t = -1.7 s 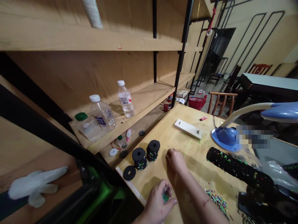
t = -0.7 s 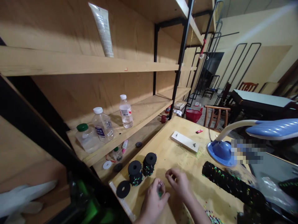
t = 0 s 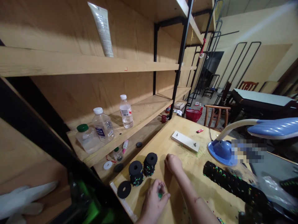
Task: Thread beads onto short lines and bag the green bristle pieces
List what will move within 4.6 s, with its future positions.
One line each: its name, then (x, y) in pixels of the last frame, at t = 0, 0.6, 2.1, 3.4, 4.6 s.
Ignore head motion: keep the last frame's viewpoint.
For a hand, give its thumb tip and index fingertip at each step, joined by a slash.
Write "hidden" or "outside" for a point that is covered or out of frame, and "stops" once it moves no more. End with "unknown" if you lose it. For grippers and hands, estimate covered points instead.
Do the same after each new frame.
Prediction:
small clear bag of green pieces: (161, 193) (161, 192) (169, 219) outside outside
left hand: (165, 195)/(163, 191) (165, 195)/(163, 190) (177, 222)/(173, 214) outside/(180, 221) outside
right hand: (165, 159)/(167, 160) (163, 159)/(165, 159) (187, 195)/(186, 196) (195, 205)/(194, 207) (192, 222)/(187, 220)

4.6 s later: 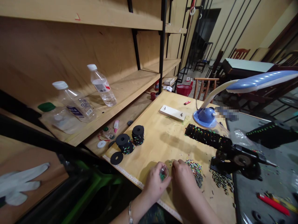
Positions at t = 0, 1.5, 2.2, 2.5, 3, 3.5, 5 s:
left hand: (168, 177)/(166, 173) (169, 178)/(167, 173) (169, 177)/(167, 172) (164, 177)/(167, 171) (168, 177)/(167, 173) (168, 179)/(168, 174) (166, 183)/(163, 175)
right hand: (177, 169)/(173, 169) (172, 160)/(170, 163) (174, 161)/(171, 163) (166, 175)/(162, 179) (178, 170)/(175, 171) (176, 172)/(173, 170) (172, 168)/(171, 165)

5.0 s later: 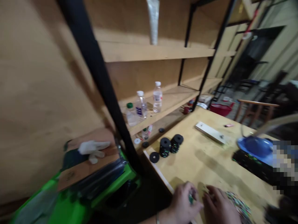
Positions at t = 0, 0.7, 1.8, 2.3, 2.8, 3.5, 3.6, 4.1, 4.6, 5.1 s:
small clear bag of green pieces: (191, 197) (191, 199) (201, 206) (200, 210) (200, 208) (199, 206) (198, 206) (200, 206) stops
left hand: (200, 207)/(197, 196) (197, 204)/(196, 198) (204, 210)/(207, 205) (210, 219)/(207, 210) (211, 215)/(206, 208) (211, 213)/(205, 207) (211, 213)/(205, 207) (210, 212)/(206, 208) stops
right hand: (209, 194)/(207, 190) (207, 192)/(203, 193) (211, 209)/(206, 209) outside outside (209, 188)/(208, 187) (212, 189)/(210, 188) (226, 187)/(223, 188) (224, 189)/(222, 192) (230, 191)/(228, 191)

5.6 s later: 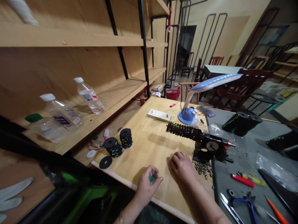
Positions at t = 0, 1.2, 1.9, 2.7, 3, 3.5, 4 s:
small clear bag of green pieces: (152, 178) (177, 190) (193, 197) (197, 201) (198, 203) (199, 204) (202, 208)
left hand: (161, 177)/(158, 175) (184, 198)/(177, 181) (189, 190)/(186, 192) (195, 193)/(190, 194) (197, 195)/(192, 195) (200, 198)/(195, 198) (201, 199)/(199, 202)
right hand: (172, 160)/(172, 160) (186, 189)/(187, 196) (199, 192)/(199, 197) (200, 196)/(201, 202) (201, 198)/(203, 205) (201, 198)/(203, 206) (204, 200)/(205, 207)

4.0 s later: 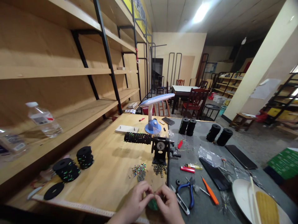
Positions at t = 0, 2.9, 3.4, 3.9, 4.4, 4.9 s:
short thin line: hidden hidden hidden hidden (182, 151) (176, 181)
right hand: (156, 195)/(157, 201) (184, 149)/(183, 149) (182, 150)/(184, 150) (183, 148)/(185, 149) (184, 153)/(188, 157) (178, 186)/(183, 195)

